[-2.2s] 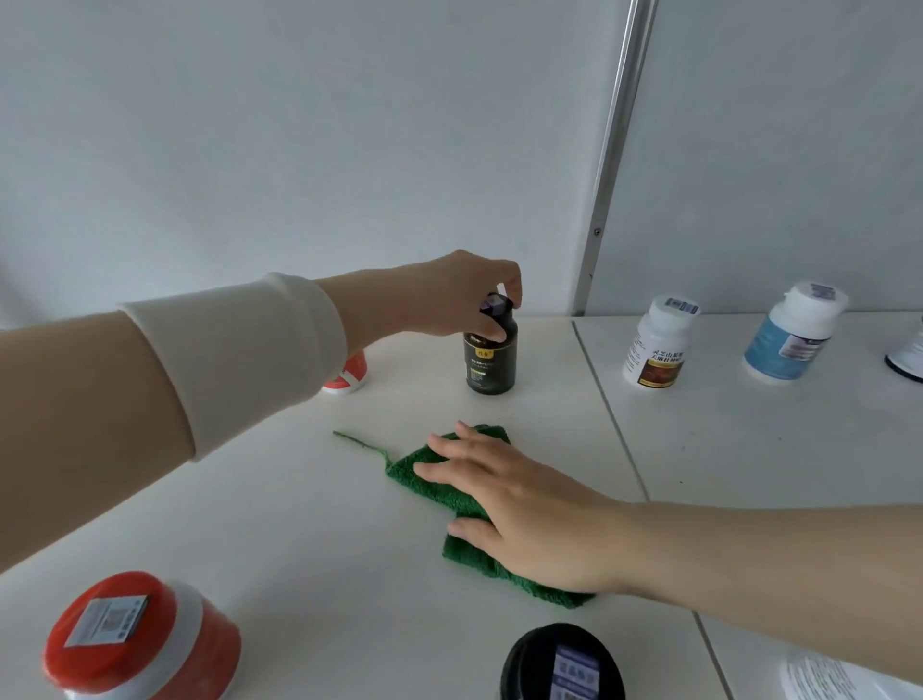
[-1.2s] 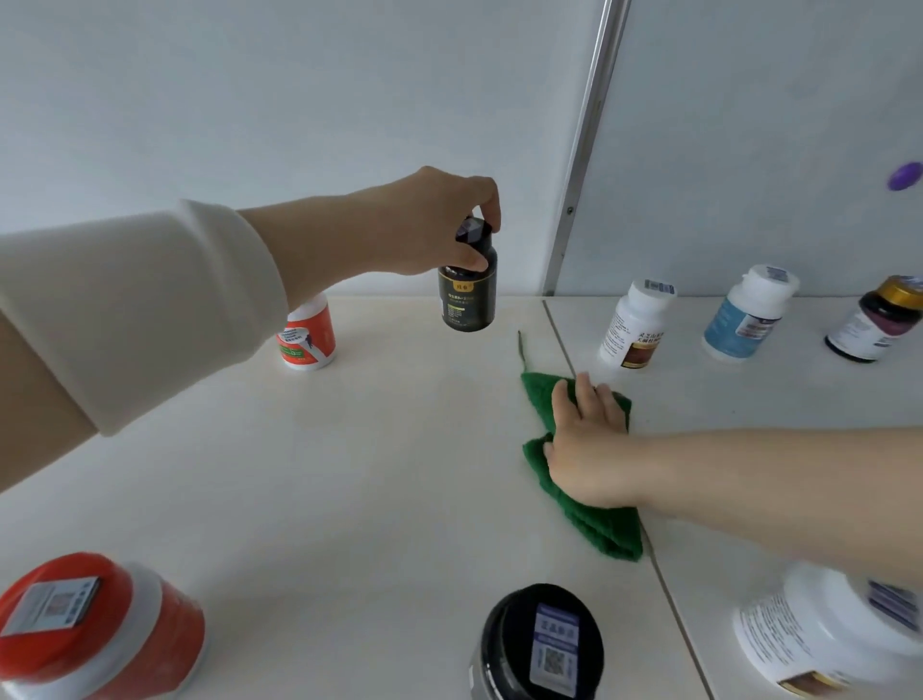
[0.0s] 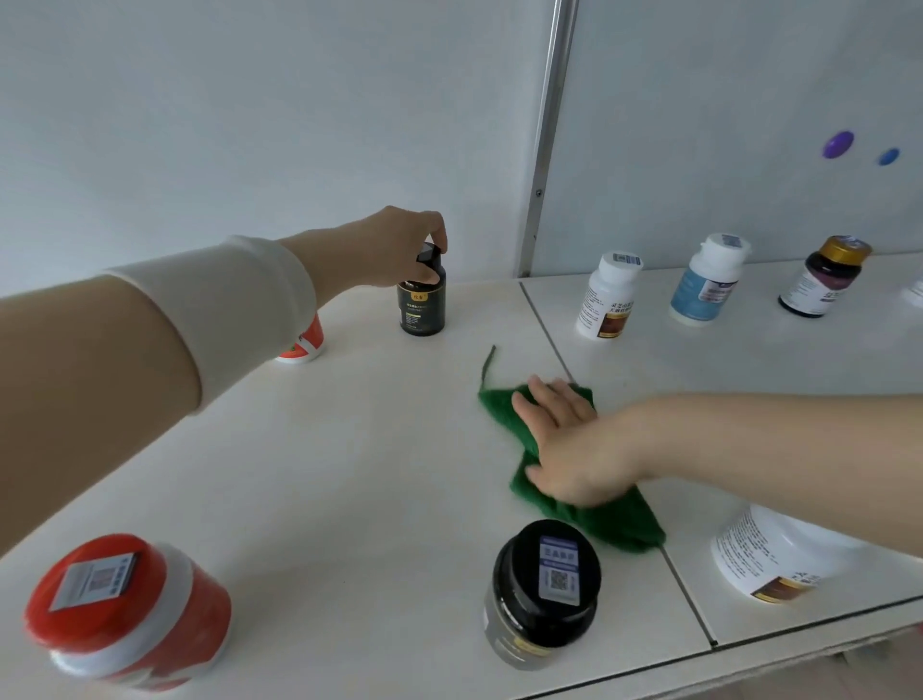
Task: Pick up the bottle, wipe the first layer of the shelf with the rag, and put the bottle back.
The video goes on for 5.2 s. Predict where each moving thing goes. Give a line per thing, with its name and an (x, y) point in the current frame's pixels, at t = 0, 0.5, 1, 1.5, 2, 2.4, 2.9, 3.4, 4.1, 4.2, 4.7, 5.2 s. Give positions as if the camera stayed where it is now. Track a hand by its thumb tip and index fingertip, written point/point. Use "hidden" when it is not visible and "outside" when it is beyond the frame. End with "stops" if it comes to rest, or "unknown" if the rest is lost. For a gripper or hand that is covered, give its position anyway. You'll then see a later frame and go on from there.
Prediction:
green rag: (555, 469) (505, 348) (573, 452) (548, 505) (531, 562) (386, 530) outside (603, 392) (681, 347) (645, 348) (577, 425) outside
black bottle with gold label: (538, 595) (538, 595) (530, 587) (436, 495) (368, 484) (335, 469) (485, 473) (468, 464) (504, 532) (481, 534) (460, 540) (464, 543)
left hand: (437, 273)/(440, 250) (484, 248)/(477, 208) (617, 640)/(591, 517) (522, 466)/(447, 396) (447, 431)/(369, 345) (401, 426)/(331, 350) (568, 445)/(499, 364) (537, 443)/(480, 377) (570, 519)/(534, 465) (548, 521)/(513, 465) (524, 528)/(481, 470) (531, 525)/(474, 460)
right hand: (528, 454)/(517, 386) (484, 336)/(481, 293) (533, 452)/(529, 373) (542, 523)/(539, 432) (532, 540)/(503, 467) (365, 516)/(345, 460) (513, 668)/(438, 633) (594, 366)/(555, 342) (666, 326)/(617, 318) (633, 325)/(589, 315) (536, 406)/(543, 373) (593, 628)/(526, 598)

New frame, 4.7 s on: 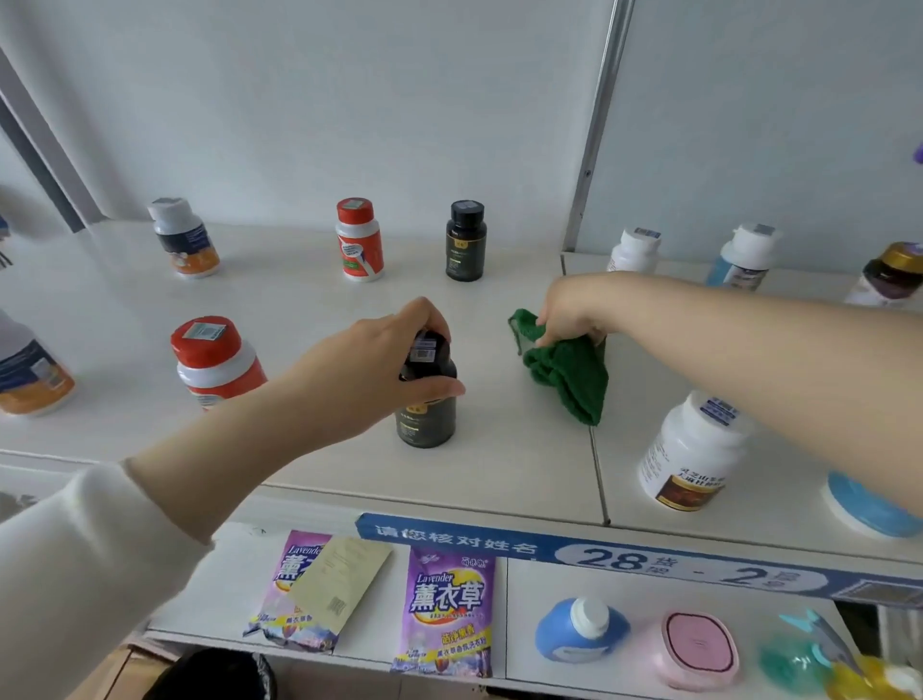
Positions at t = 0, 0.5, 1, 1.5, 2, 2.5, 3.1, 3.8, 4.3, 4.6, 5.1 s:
green rag: (565, 365) (543, 538) (778, 291) (750, 324) (665, 343) (619, 330) (590, 344) (618, 390) (671, 409) (668, 445) (660, 529)
white bottle with brown label: (635, 251) (635, 251) (635, 251) (635, 251) (632, 234) (604, 204) (600, 201) (621, 266) stops
white bottle with brown label: (694, 453) (694, 453) (694, 453) (694, 453) (694, 453) (694, 453) (694, 453) (694, 453) (694, 453) (693, 431) (617, 411)
left hand: (466, 384)/(447, 341) (469, 378)/(446, 336) (586, 247)/(562, 209) (670, 262)/(663, 215) (662, 210)/(656, 191) (630, 175)/(626, 157) (630, 172)/(627, 149) (646, 252)/(643, 226) (858, 431)/(805, 351) (750, 418)/(756, 361) (679, 391)/(662, 331)
right hand: (528, 337)/(548, 321) (504, 471)/(465, 448) (718, 264)/(679, 251) (722, 283)/(693, 271) (642, 319)/(626, 281) (608, 317)/(584, 289) (585, 346)/(553, 312) (629, 404)/(572, 370) (624, 400)/(574, 366) unknown

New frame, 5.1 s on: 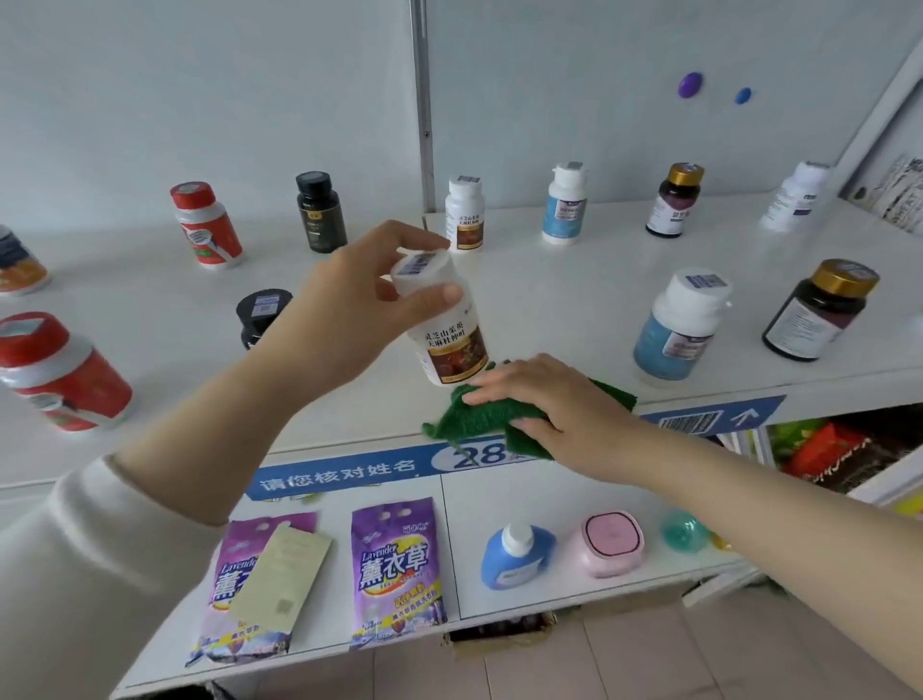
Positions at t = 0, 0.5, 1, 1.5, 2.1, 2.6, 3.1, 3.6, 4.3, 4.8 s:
green rag: (512, 419) (501, 327) (534, 442) (737, 464) (876, 371) (672, 364) (677, 304) (612, 268) (578, 282) (591, 251)
white bottle with brown label: (441, 320) (408, 281) (471, 316) (514, 335) (509, 326) stops
white bottle with light blue label: (565, 203) (565, 203) (565, 203) (565, 203) (565, 203) (565, 203) (565, 203) (565, 203) (565, 203) (560, 148)
white bottle with light blue label: (681, 326) (681, 326) (681, 326) (681, 326) (671, 329) (629, 222) (638, 292) (655, 312) (652, 305) (652, 305)
left hand: (469, 285)/(457, 243) (425, 234)/(414, 189) (497, 289)/(487, 242) (544, 313)/(532, 264) (730, 300)/(700, 256) (679, 178)/(652, 145) (696, 270)/(677, 231) (710, 293)/(681, 251) (596, 183)/(589, 148) (586, 126)/(577, 112)
right hand: (508, 415)/(459, 394) (498, 317)/(483, 287) (549, 449)/(510, 423) (713, 429)/(694, 407) (844, 333)/(857, 311) (654, 353)/(610, 320) (598, 299)/(580, 266) (604, 273)/(591, 237) (575, 295)/(543, 260) (580, 242)/(574, 217)

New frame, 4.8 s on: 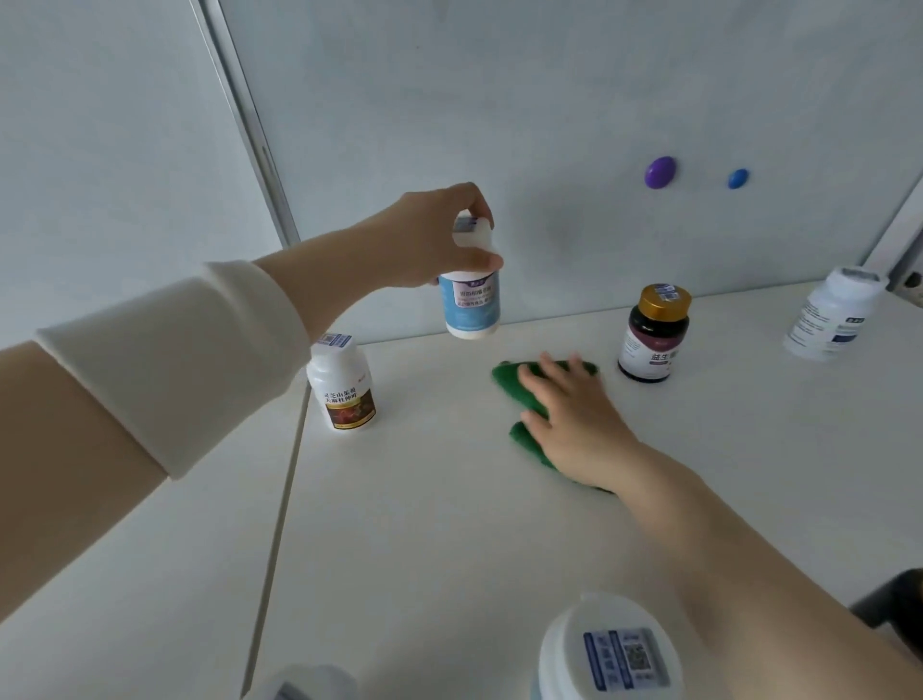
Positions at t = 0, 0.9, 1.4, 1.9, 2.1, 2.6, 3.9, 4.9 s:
green rag: (537, 411) (569, 489) (603, 520) (617, 508) (691, 495) (718, 465) (825, 481) (791, 465)
white bottle with light blue label: (470, 281) (516, 358) (554, 349) stops
dark bottle with gold cap: (653, 333) (653, 333) (653, 333) (653, 333) (658, 336) (654, 273) (642, 343) (651, 339)
left hand: (501, 255)/(491, 230) (547, 337)/(533, 303) (592, 311)/(568, 256) (697, 312)/(678, 270) (683, 319)/(671, 283) (680, 247)/(669, 219) (675, 329)/(657, 297) outside
right hand: (518, 402)/(512, 357) (552, 491)/(536, 419) (568, 532)/(547, 427) (610, 508)/(551, 428) (691, 506)/(612, 434) (749, 469)/(661, 446) (859, 499)/(763, 458) (778, 469)/(741, 400)

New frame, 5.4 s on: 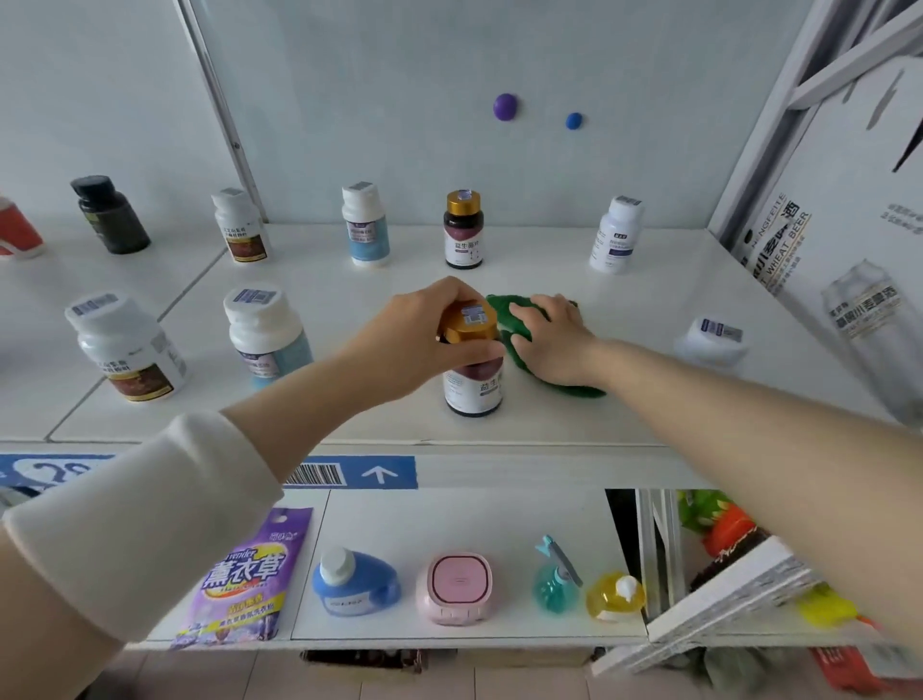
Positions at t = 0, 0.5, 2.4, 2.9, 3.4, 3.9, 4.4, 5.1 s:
green rag: (531, 343) (517, 374) (535, 362) (531, 324) (680, 264) (563, 275) (613, 248) (669, 289)
dark bottle with gold cap: (472, 361) (420, 271) (516, 342) stops
white bottle with navy stripe: (616, 235) (616, 235) (616, 235) (614, 236) (605, 166) (602, 170) (589, 166) (612, 227)
left hand: (504, 342)/(487, 305) (448, 227)/(429, 198) (621, 203)/(622, 161) (637, 216)/(632, 200) (629, 145)/(620, 130) (627, 150)/(619, 132) (616, 142)/(606, 124) (641, 208)/(634, 188)
right hand: (515, 331)/(516, 300) (509, 362)/(509, 327) (526, 332)/(503, 307) (544, 318)/(506, 295) (680, 242)/(681, 228) (554, 276)/(542, 246) (584, 244)/(585, 224) (638, 285)/(632, 258)

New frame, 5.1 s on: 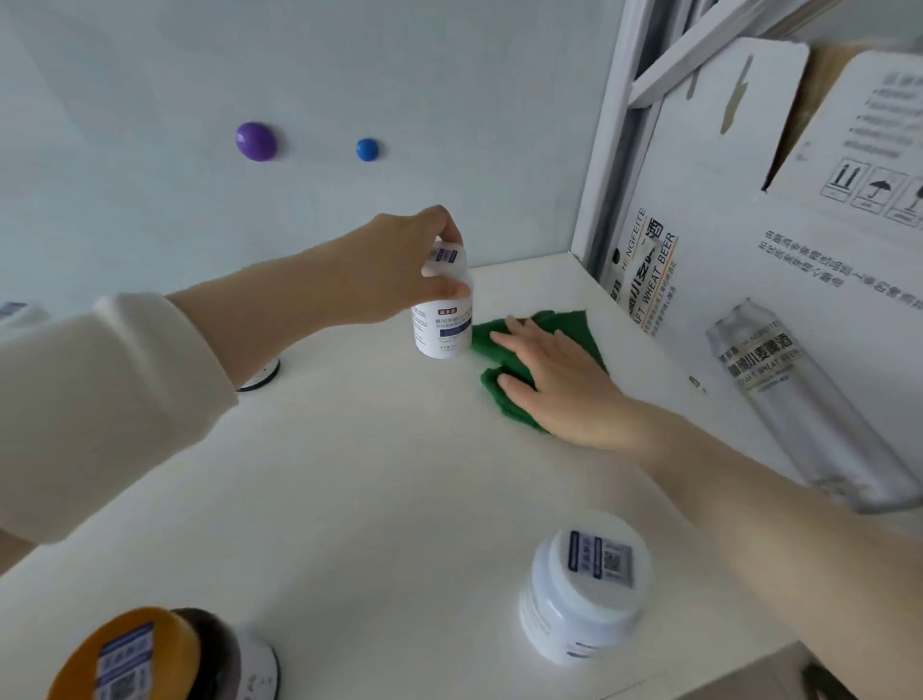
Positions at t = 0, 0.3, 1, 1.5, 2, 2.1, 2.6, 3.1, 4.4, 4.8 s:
green rag: (537, 364) (581, 405) (632, 389) (653, 422) (713, 490) (668, 440) (610, 473) (579, 383) (520, 295) (454, 407)
white bottle with navy stripe: (443, 302) (443, 319) (444, 327) (444, 327) (444, 327) (444, 327) (444, 327) (449, 346) (381, 260) (402, 279)
white bottle with navy stripe: (581, 592) (581, 592) (581, 592) (466, 570) (481, 608) (506, 612) (520, 568) (521, 587) stops
left hand: (469, 280)/(459, 247) (469, 297)/(456, 264) (686, 472)/(607, 354) (566, 601)/(498, 451) (577, 651)/(511, 495) (597, 656)/(539, 504) (615, 631)/(550, 464) (489, 342)/(483, 281) (412, 245)/(411, 205) (435, 271)/(437, 229)
right hand: (496, 368)/(485, 324) (567, 412)/(529, 368) (623, 381)/(602, 341) (614, 419)/(599, 370) (666, 483)/(641, 420) (660, 424)/(656, 375) (572, 486)/(543, 420) (545, 389)/(529, 341) (485, 296)/(485, 263) (437, 425)/(401, 372)

